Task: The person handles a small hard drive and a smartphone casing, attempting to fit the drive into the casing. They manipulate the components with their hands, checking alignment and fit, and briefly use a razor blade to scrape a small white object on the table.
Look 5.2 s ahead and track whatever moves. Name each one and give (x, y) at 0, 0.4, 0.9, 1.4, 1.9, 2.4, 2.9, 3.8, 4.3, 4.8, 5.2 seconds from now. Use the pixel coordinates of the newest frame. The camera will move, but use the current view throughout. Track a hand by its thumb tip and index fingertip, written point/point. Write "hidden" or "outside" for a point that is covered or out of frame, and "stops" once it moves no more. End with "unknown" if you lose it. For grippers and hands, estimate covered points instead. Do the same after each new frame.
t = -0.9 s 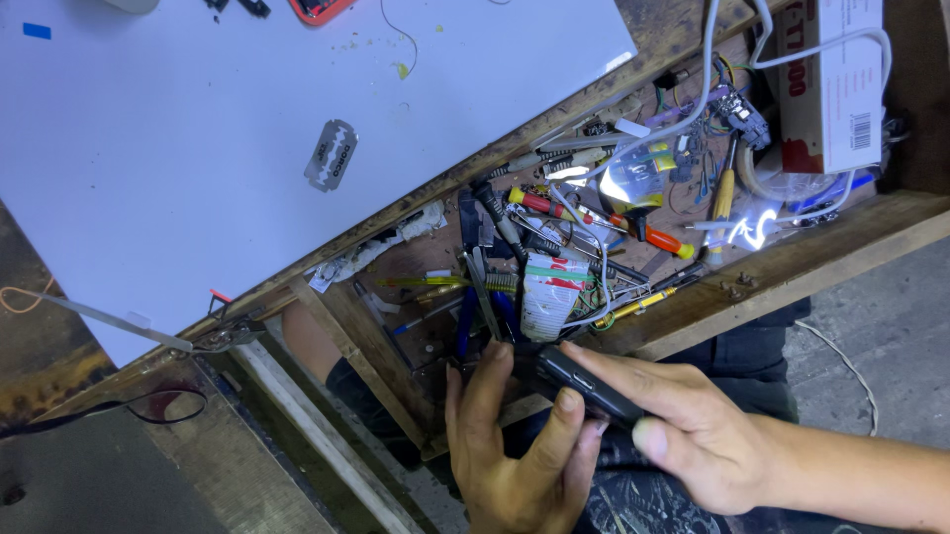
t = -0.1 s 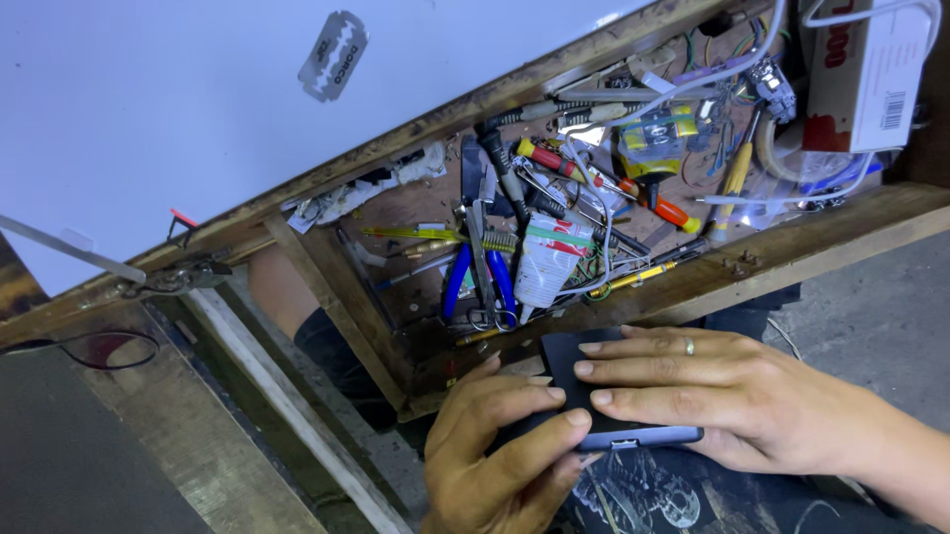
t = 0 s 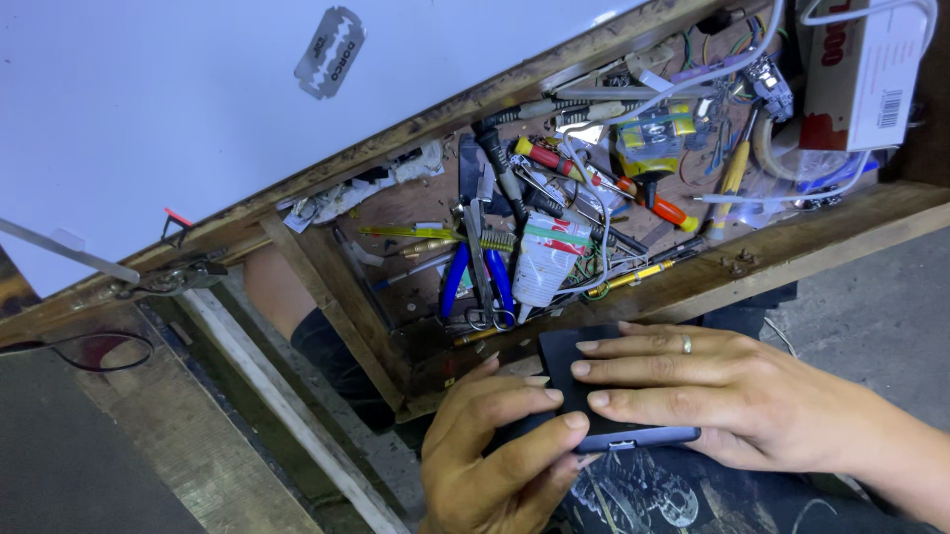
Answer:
black portable hard drive case: (615, 395) (611, 394) (616, 409) (612, 421) (608, 421) (615, 419) (612, 419) (606, 419) (560, 407) (556, 412) (546, 394)
left hand: (584, 459)/(576, 421) (581, 461)/(574, 426) (586, 457)/(571, 420) (595, 444)/(573, 401) (592, 437)/(577, 408) (591, 440)/(580, 397) (582, 442)/(578, 400) (586, 439)/(568, 415) (524, 426)/(510, 397) (541, 441)/(527, 396) (509, 406)/(498, 372)
right hand: (668, 440)/(601, 398) (661, 442)/(595, 403) (667, 428)/(598, 395) (647, 440)/(592, 407) (642, 437)/(605, 395) (643, 417)/(616, 393) (644, 425)/(617, 392) (626, 430)/(606, 396) (635, 409)/(608, 379) (650, 419)/(614, 351) (642, 380)/(615, 331)

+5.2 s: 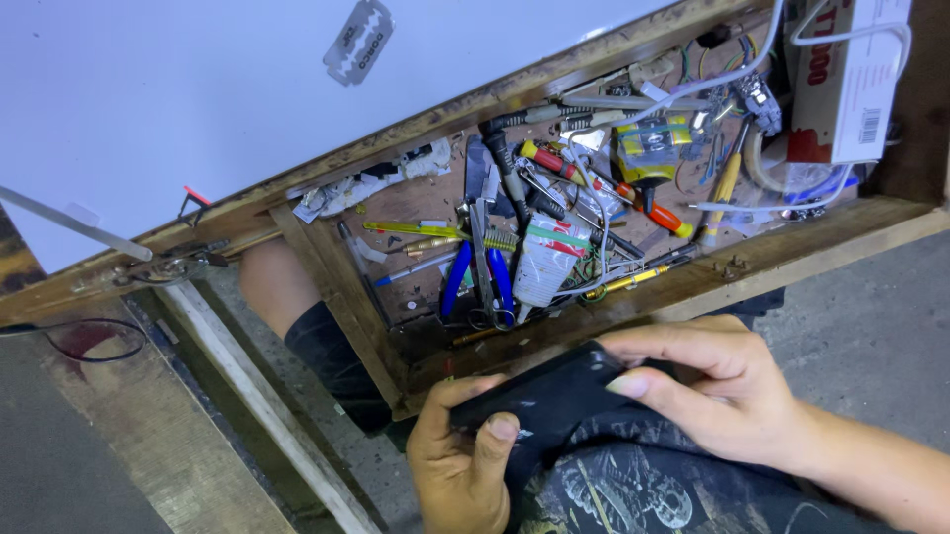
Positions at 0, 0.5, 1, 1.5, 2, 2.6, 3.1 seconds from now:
black portable hard drive case: (542, 403) (580, 402) (560, 418) (601, 433) (572, 418) (609, 429) (589, 426)
left hand: (505, 414)/(494, 382) (562, 441)/(553, 404) (567, 445)/(529, 370) (569, 459)/(558, 423) (542, 442)/(534, 411) (569, 465)/(548, 410) (589, 475)/(576, 431)
right hand: (635, 391)/(610, 343) (636, 391)/(614, 350) (613, 436)/(600, 390) (651, 447)/(624, 404) (646, 435)/(611, 389) (656, 463)/(627, 412) (629, 474)/(610, 423)

